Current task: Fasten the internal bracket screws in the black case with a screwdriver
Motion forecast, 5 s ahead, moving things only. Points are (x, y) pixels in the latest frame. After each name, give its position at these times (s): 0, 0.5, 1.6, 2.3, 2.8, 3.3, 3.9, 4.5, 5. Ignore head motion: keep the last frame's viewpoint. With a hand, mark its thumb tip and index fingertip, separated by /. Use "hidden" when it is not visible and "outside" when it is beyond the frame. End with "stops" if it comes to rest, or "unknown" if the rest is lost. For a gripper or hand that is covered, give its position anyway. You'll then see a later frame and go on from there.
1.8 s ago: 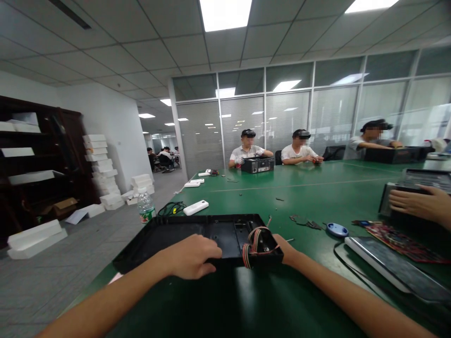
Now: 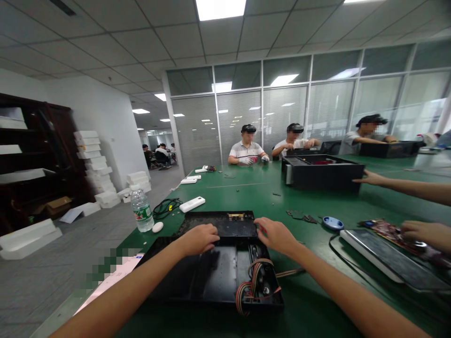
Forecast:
orange-handled screwdriver: hidden (274, 231) (275, 233) (276, 232) (276, 232) (277, 232) (283, 223) (273, 232) (272, 231)
left hand: (213, 248)/(217, 243) (221, 248)/(218, 249) (252, 251)/(254, 250) (254, 251)/(253, 249) (253, 252)/(253, 248) (253, 251)/(259, 248) (254, 252)/(258, 247) (253, 254)/(259, 240) (253, 252)/(260, 241)
right hand: (260, 234)/(254, 226) (268, 224)/(268, 217) (269, 229)/(272, 231) (270, 229)/(273, 229) (270, 229)/(273, 229) (270, 229)/(273, 230) (278, 218)/(281, 220) (269, 227)/(273, 227) (267, 229)/(270, 218)

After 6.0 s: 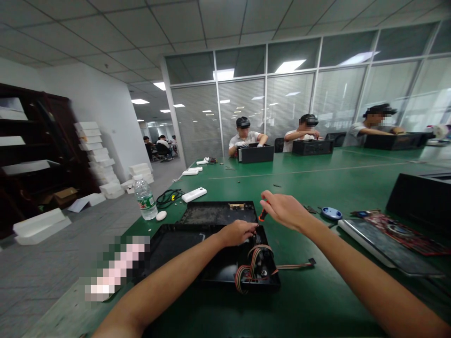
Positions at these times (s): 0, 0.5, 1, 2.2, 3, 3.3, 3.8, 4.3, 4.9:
black case half with ribbon cables: (208, 257) (208, 257) (208, 257) (208, 265) (212, 210) (209, 218) stops
black case half with small circuit board: (218, 213) (218, 213) (218, 213) (219, 216) (209, 237) (208, 263) (209, 259) stops
orange-handled screwdriver: (263, 215) (265, 222) (282, 227) (281, 322) (281, 241) (281, 224) (258, 231) (260, 222) (270, 223)
left hand: (253, 236)/(260, 228) (252, 237)/(259, 232) (251, 236)/(255, 237) (222, 229)/(221, 228) (208, 271)/(208, 268) (208, 299)/(208, 293) (206, 238)/(210, 226) (210, 233)/(215, 219) (239, 241)/(235, 243)
right hand: (264, 204)/(265, 204) (262, 213)/(273, 219) (299, 230)/(295, 227) (266, 309)/(277, 306) (254, 233)/(255, 235) (275, 222)/(276, 220) (259, 231)/(255, 228) (260, 224)/(259, 221) (272, 225)/(270, 224)

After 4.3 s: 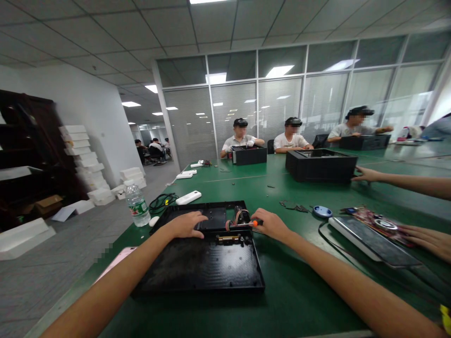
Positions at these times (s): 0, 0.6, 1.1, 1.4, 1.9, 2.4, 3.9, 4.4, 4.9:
orange-handled screwdriver: (253, 223) (263, 224) (261, 221) (260, 220) (269, 215) (266, 215) (261, 219) (259, 222) (276, 217)
left hand: (203, 237)/(209, 222) (232, 243)/(229, 245) (252, 242)/(250, 243) (252, 241)/(251, 244) (249, 241)/(249, 241) (249, 241)/(252, 226) (249, 242)/(252, 229) stops
right hand: (253, 225)/(253, 222) (264, 226)/(263, 224) (264, 223)/(264, 220) (265, 224)/(265, 220) (273, 203)/(273, 207) (268, 207)/(269, 211) (259, 214)/(263, 213) (256, 221)/(253, 213) (278, 202)/(280, 211)

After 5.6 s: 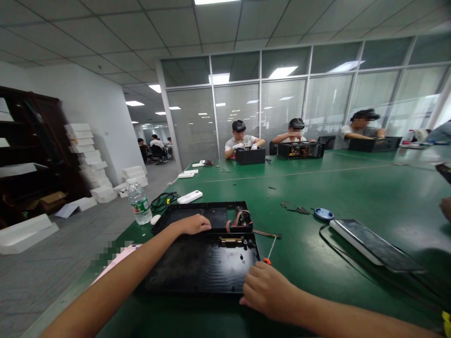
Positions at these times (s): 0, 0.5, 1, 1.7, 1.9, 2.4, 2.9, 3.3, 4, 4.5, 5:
black case half with ribbon cables: (202, 217) (201, 219) (199, 240) (205, 271) (209, 271) (204, 266) (200, 266) stops
black case half with small circuit board: (200, 264) (200, 269) (205, 248) (211, 223) (212, 219) stops
orange-handled screwdriver: (268, 260) (280, 257) (268, 220) (261, 228) (266, 231) (266, 226) (262, 219) (254, 228) (264, 226) stops
left hand: (211, 228)/(211, 229) (211, 231)/(214, 228) (212, 270)/(215, 266) (219, 303)/(215, 290) (202, 245)/(200, 237) (191, 237)/(191, 234) (214, 239)/(209, 241) (221, 231)/(223, 232) (247, 241)/(249, 240) (248, 242)/(250, 245) (248, 243)/(254, 234)
right hand: (243, 310)/(251, 298) (250, 294)/(259, 284) (248, 230)/(246, 229) (253, 230)/(249, 222) (250, 232)/(247, 229) (251, 227)/(253, 223) (260, 222)/(255, 218) (252, 229)/(250, 228) (259, 227)/(256, 224) (263, 222)/(262, 223) (275, 208)/(273, 211)

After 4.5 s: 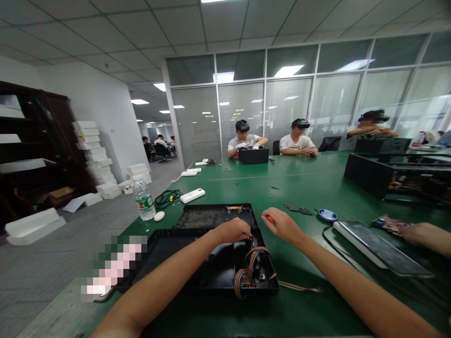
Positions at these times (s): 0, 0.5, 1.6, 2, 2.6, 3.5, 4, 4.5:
orange-handled screwdriver: (271, 220) (269, 221) (267, 220) (262, 218) (258, 218) (256, 216) (256, 214) (265, 199)
left hand: (250, 239)/(252, 243) (250, 240)/(256, 232) (249, 239)/(256, 235) (249, 239)/(255, 235) (248, 239)/(255, 234) (246, 238)/(254, 234) (246, 237)/(254, 234) (241, 235)/(245, 232)
right hand: (266, 220)/(264, 221) (278, 206)/(276, 209) (273, 208)/(272, 211) (267, 209)/(271, 215) (255, 205)/(262, 207) (256, 204)/(260, 205) (254, 209)/(259, 209) (269, 191)/(273, 195)

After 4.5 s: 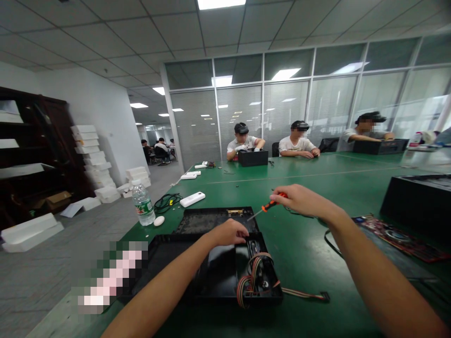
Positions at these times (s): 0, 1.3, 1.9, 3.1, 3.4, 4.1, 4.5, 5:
black case half with ribbon cables: (204, 269) (204, 274) (228, 250) (208, 220) stops
black case half with small circuit board: (216, 221) (218, 221) (215, 230) (207, 267) stops
orange-handled screwdriver: (268, 206) (279, 330) hidden (257, 238) (260, 243) (264, 238) (267, 239) (269, 237)
left hand: (244, 243)/(248, 239) (217, 236)/(218, 235) (211, 251)/(209, 250) (196, 238)/(195, 236) (213, 242)/(217, 237) (237, 249)/(241, 247) (238, 243)/(238, 247) (234, 248)/(232, 247)
right hand: (271, 197)/(275, 202) (266, 317)/(277, 311) (252, 235)/(252, 235) (257, 238)/(252, 232) (256, 241)/(252, 231) (259, 237)/(256, 232) (261, 239)/(258, 233) (263, 236)/(262, 233)

